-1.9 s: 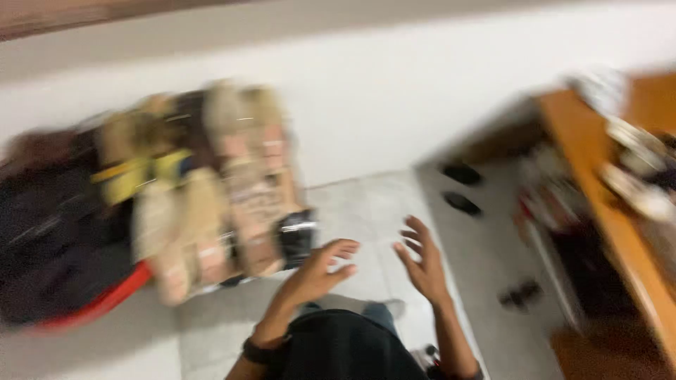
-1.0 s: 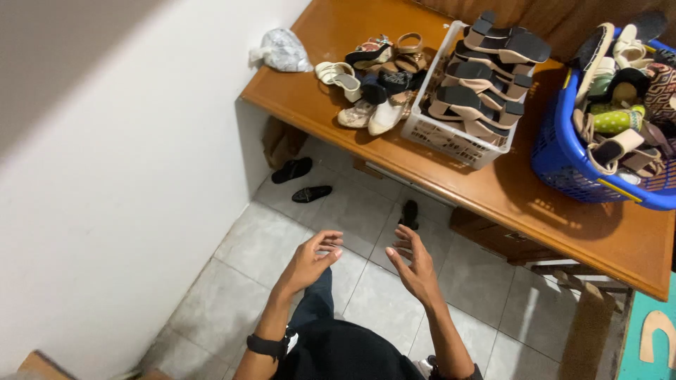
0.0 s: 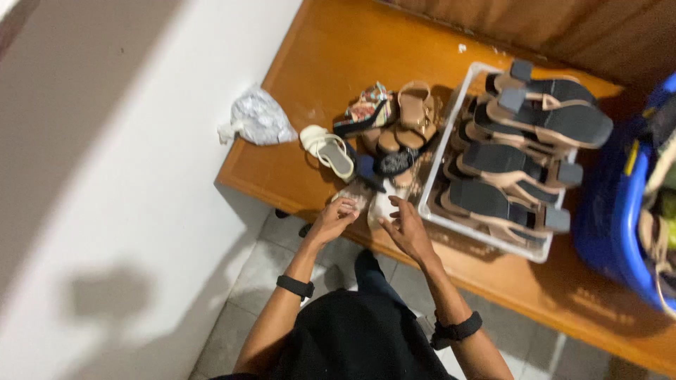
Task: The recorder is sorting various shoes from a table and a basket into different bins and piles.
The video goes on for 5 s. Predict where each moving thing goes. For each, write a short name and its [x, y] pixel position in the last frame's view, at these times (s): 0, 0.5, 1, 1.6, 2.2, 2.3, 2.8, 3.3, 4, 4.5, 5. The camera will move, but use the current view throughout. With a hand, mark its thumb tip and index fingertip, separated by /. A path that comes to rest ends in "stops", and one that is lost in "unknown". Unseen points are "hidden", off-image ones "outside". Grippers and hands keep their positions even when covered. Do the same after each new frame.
white mesh mule with pink insole: [384, 205] [384, 205] [388, 200] [391, 202] [391, 226] [395, 221] [327, 220] [274, 321] outside outside outside
left hand: [356, 214]/[354, 204] [363, 171]/[355, 169] [373, 214]/[371, 200] [367, 214]/[366, 209] [360, 219]/[356, 209] [356, 218]/[352, 212] [259, 202]/[265, 180] outside/[221, 366] outside outside outside
right hand: [380, 218]/[390, 196] [373, 187]/[377, 164] [383, 218]/[395, 215] [400, 216]/[406, 211] [410, 239]/[412, 236] [414, 245]/[415, 241] [382, 240]/[379, 211] [301, 265]/[296, 257] outside outside outside

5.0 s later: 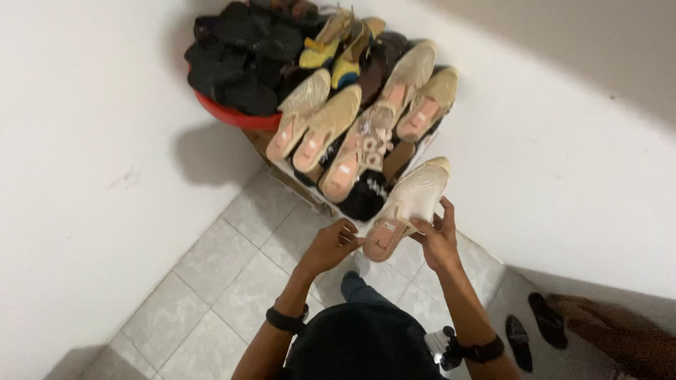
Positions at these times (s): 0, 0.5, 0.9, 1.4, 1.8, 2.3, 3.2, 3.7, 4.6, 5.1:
white mesh mule with pink insole: [408, 209] [397, 187] [393, 181] [388, 179] [390, 178] [395, 168] [397, 201] [378, 232] hidden hidden
left hand: [362, 241]/[354, 235] [351, 187]/[332, 149] [347, 178]/[339, 146] [354, 183]/[346, 151] [354, 182]/[343, 153] [374, 200]/[368, 154] [367, 229]/[368, 198] [346, 303]/[354, 298] outside outside
right hand: [415, 218]/[435, 194] [405, 190]/[425, 172] [401, 184]/[421, 166] [399, 179]/[414, 159] [393, 178]/[415, 163] [396, 188]/[420, 164] [428, 247]/[469, 220] [416, 376]/[465, 363] outside outside

